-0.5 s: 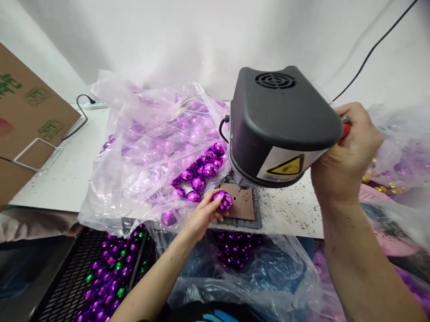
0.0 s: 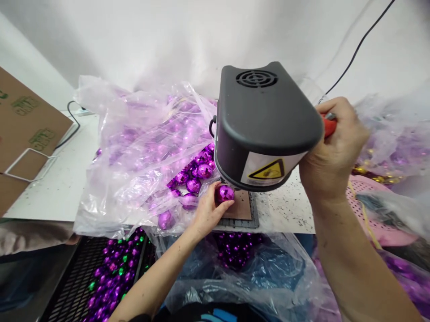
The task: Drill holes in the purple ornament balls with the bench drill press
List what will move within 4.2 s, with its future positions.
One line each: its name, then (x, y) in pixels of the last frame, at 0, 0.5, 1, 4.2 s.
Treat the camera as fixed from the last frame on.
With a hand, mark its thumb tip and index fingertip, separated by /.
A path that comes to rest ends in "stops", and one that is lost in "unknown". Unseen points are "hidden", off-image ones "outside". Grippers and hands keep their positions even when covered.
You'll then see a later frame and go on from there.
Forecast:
left hand: (230, 199)/(224, 185) (236, 202)/(230, 187) (239, 204)/(234, 190) (214, 185)/(221, 182)

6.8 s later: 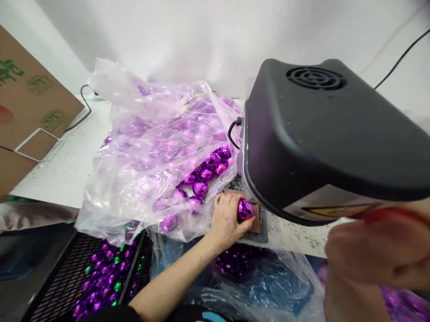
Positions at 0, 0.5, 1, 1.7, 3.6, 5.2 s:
purple ornament ball: hidden (201, 186) (227, 199) (239, 203) (245, 207) hidden
left hand: (252, 218)/(247, 202) (209, 190)/(204, 183) (230, 202)/(227, 186) (243, 210)/(241, 194) (251, 216)/(249, 202) (200, 200)/(201, 194)

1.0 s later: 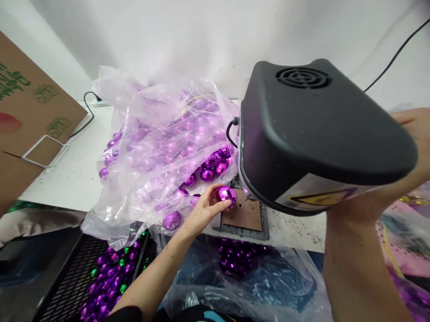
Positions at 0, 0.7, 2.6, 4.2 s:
purple ornament ball: (226, 197) (239, 201) (244, 204) hidden
left hand: (230, 200)/(226, 185) (243, 208)/(241, 193) (251, 213)/(249, 200) (200, 199)/(201, 193)

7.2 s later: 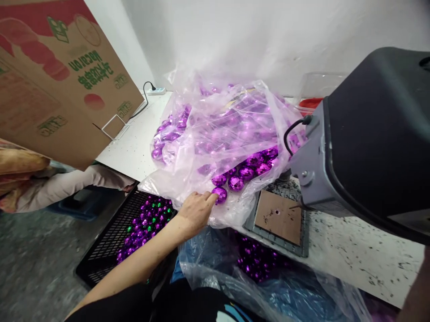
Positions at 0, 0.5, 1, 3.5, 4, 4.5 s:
purple ornament ball: (219, 195) (223, 192) (266, 204) (287, 211) (284, 213) hidden
left hand: (211, 203)/(217, 199) (224, 199)/(226, 183) (272, 212)/(265, 192) (295, 221)/(293, 205) (290, 225)/(288, 205) (244, 195)/(248, 182)

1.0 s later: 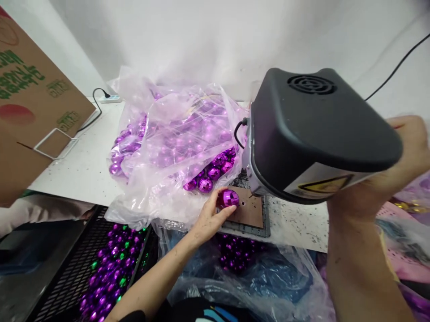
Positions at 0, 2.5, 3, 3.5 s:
purple ornament ball: (230, 199) (248, 202) (247, 205) hidden
left hand: (235, 206)/(229, 189) (255, 209)/(253, 195) (253, 213)/(249, 196) (212, 196)/(214, 183)

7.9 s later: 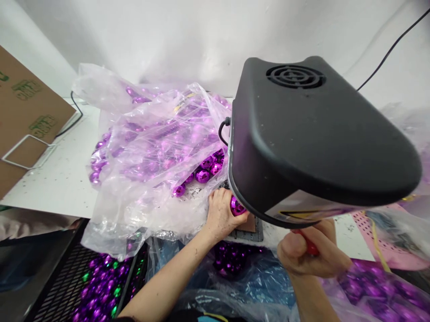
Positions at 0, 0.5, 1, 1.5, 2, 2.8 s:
red drill press feed handle: (339, 236) (375, 220) (392, 140) stops
purple ornament ball: (237, 206) (239, 205) (232, 246) hidden hidden hidden
purple ornament ball: hidden hidden (201, 177) (203, 175) (219, 200) (238, 206)
left hand: (248, 211)/(238, 200) (249, 213)/(240, 199) (238, 259)/(239, 229) (202, 182)/(209, 170) (223, 200)/(224, 191) (245, 212)/(242, 198)

